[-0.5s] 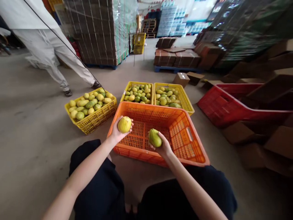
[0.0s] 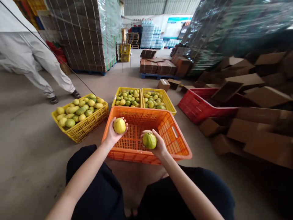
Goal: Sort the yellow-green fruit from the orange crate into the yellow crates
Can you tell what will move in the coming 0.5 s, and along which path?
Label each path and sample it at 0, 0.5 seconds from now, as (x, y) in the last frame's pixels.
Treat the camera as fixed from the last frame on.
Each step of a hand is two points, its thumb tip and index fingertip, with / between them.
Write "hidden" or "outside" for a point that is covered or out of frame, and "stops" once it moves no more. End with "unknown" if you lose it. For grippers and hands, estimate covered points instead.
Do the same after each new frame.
small yellow lemon: (119, 126) (125, 137)
left hand: (118, 118)/(123, 118) (125, 127)/(128, 131)
right hand: (151, 128)/(145, 132) (152, 133)/(145, 138)

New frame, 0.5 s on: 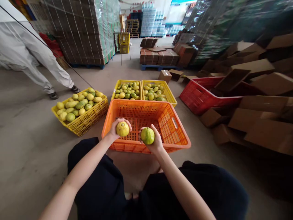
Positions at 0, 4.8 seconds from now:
yellow crate of lemons: (80, 111) (88, 119)
left hand: (123, 119)/(126, 123) (73, 132)/(72, 133)

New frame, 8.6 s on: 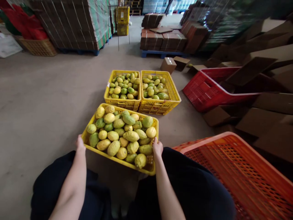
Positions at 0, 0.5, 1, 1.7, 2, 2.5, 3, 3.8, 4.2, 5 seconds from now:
yellow crate of lemons: (121, 137) (133, 126) stops
large ridged yellow lemon: (114, 148) (114, 148) (114, 148) (114, 148) (129, 135) (138, 120) (149, 115) (158, 109) (156, 109) (151, 115)
smooth yellow lemon: (113, 136) (113, 136) (113, 136) (113, 136) (113, 136) (113, 136) (113, 136) (113, 136) (129, 122) (135, 111)
right hand: (156, 138)/(152, 142) (160, 122)/(162, 124) (163, 110)/(163, 112) (145, 123)/(145, 121) (142, 124)/(142, 123) (146, 115)/(144, 117) (158, 107)/(148, 108) (167, 103)/(155, 101) (164, 102)/(154, 102) (156, 104)/(151, 107)

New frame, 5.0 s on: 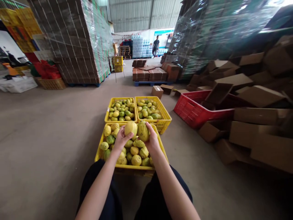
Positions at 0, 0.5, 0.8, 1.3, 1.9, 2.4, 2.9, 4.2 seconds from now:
large ridged yellow lemon: (143, 131) (137, 134) (141, 132) (138, 132) (136, 132) (135, 135) (136, 143) (131, 148)
smooth yellow lemon: (131, 129) (122, 127) (128, 131) (119, 131) (118, 132) (118, 135) (116, 143) (107, 145)
left hand: (133, 133)/(129, 126) (124, 126)/(120, 125) (132, 134)/(125, 130) (114, 124)/(122, 127) (113, 124)/(119, 125) (115, 126)/(120, 127) (113, 132)/(119, 133) (104, 139)/(107, 133)
right hand: (145, 122)/(142, 124) (137, 125)/(135, 127) (143, 124)/(140, 125) (141, 123)/(136, 125) (142, 124)/(134, 125) (136, 125)/(133, 127) (136, 131)/(134, 134) (132, 138)/(127, 141)

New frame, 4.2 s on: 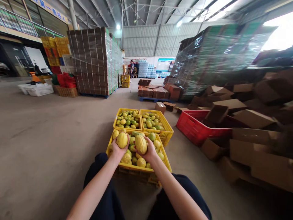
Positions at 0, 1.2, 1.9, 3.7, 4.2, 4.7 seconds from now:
large ridged yellow lemon: (141, 144) (144, 141) (145, 143) (165, 139) (147, 153) (155, 140)
smooth yellow lemon: (122, 140) (129, 137) (127, 137) (134, 119) hidden hidden
left hand: (119, 136)/(122, 131) (126, 135)/(128, 132) (124, 132)/(129, 129) (132, 116)/(131, 119) (123, 153)/(121, 154) (124, 153)/(123, 149)
right hand: (142, 136)/(138, 138) (146, 138)/(144, 136) (147, 135)/(142, 136) (169, 135)/(165, 132) (148, 147)/(145, 149) (156, 132)/(155, 133)

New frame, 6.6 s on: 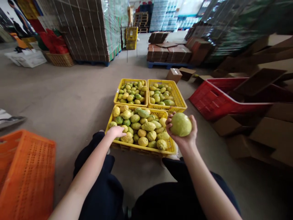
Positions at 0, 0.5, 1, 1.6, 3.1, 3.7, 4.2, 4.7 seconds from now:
large round green lemon: (181, 125) (179, 128) (189, 128) hidden (155, 125) (153, 126) (153, 128) (157, 135)
large bumpy yellow lemon: (149, 126) (149, 126) (151, 125) (146, 125) (129, 119) (130, 122) (128, 124) (130, 142)
left hand: (126, 133)/(124, 131) (146, 128)/(147, 126) (150, 131)/(152, 122) (149, 125)/(144, 120) (125, 114)/(134, 116) (127, 111)/(136, 114) (122, 109)/(135, 116) (134, 131)/(141, 142)
right hand: (189, 114)/(175, 112) (186, 120)/(178, 118) (200, 119)/(191, 119) unknown

